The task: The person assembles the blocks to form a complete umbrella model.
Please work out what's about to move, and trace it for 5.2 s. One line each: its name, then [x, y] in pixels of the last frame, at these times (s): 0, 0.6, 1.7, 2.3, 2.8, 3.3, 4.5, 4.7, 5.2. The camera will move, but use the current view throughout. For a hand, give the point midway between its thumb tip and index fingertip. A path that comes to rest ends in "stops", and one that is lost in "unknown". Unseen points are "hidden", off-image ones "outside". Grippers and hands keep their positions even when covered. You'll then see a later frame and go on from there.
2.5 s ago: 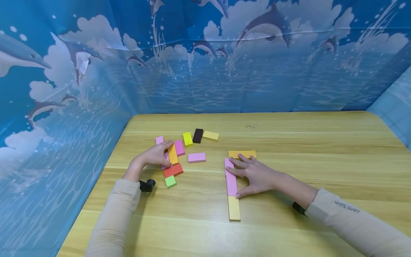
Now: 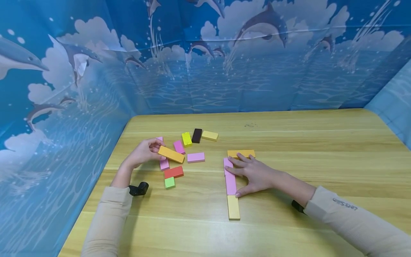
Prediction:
long orange block: [171, 154] [174, 152] [192, 147] [203, 149] [211, 151] [211, 153] [214, 155] stops
left hand: [171, 153] [175, 151] [192, 146] [204, 148] [210, 151] [210, 153] [209, 155] [207, 157] [204, 160]

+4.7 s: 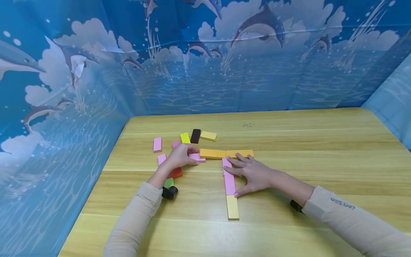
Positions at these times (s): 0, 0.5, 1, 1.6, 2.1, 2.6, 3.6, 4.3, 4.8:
left hand: [206, 157] [203, 160] [199, 161] [198, 159] [198, 158] [198, 157] [199, 158] [199, 157] [199, 155]

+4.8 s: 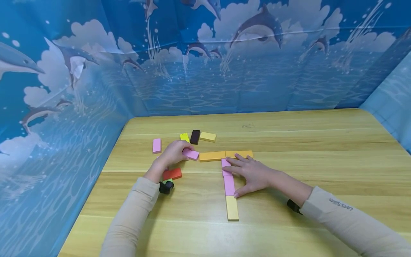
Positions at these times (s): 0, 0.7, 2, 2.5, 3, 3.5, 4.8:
left hand: [198, 155] [198, 151] [199, 149] [198, 145] [204, 138] [207, 136] [214, 147]

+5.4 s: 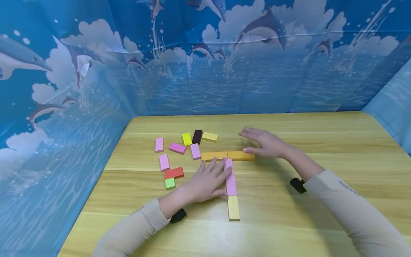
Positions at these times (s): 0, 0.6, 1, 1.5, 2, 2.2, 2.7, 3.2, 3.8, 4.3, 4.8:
pale yellow block: [210, 137] [210, 137] [210, 137] [209, 136] [209, 136] [212, 136] [224, 137] [237, 139] [251, 143] [252, 146] [253, 146]
left hand: [236, 180] [245, 192] unknown
right hand: [247, 143] [237, 137] [230, 135] [220, 132] [219, 137] [221, 137] [234, 137] [247, 139] [261, 145] [263, 148] [263, 149]

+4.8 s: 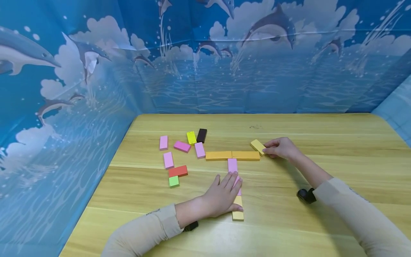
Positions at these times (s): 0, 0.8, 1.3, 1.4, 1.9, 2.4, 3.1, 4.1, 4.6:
dark brown block: [202, 136] [202, 136] [202, 136] [202, 136] [202, 136] [202, 136] [202, 136] [203, 135] [214, 135]
right hand: [269, 149] [270, 150] [270, 149] [270, 149] [268, 136] [245, 124] [215, 130] [212, 133] [221, 132]

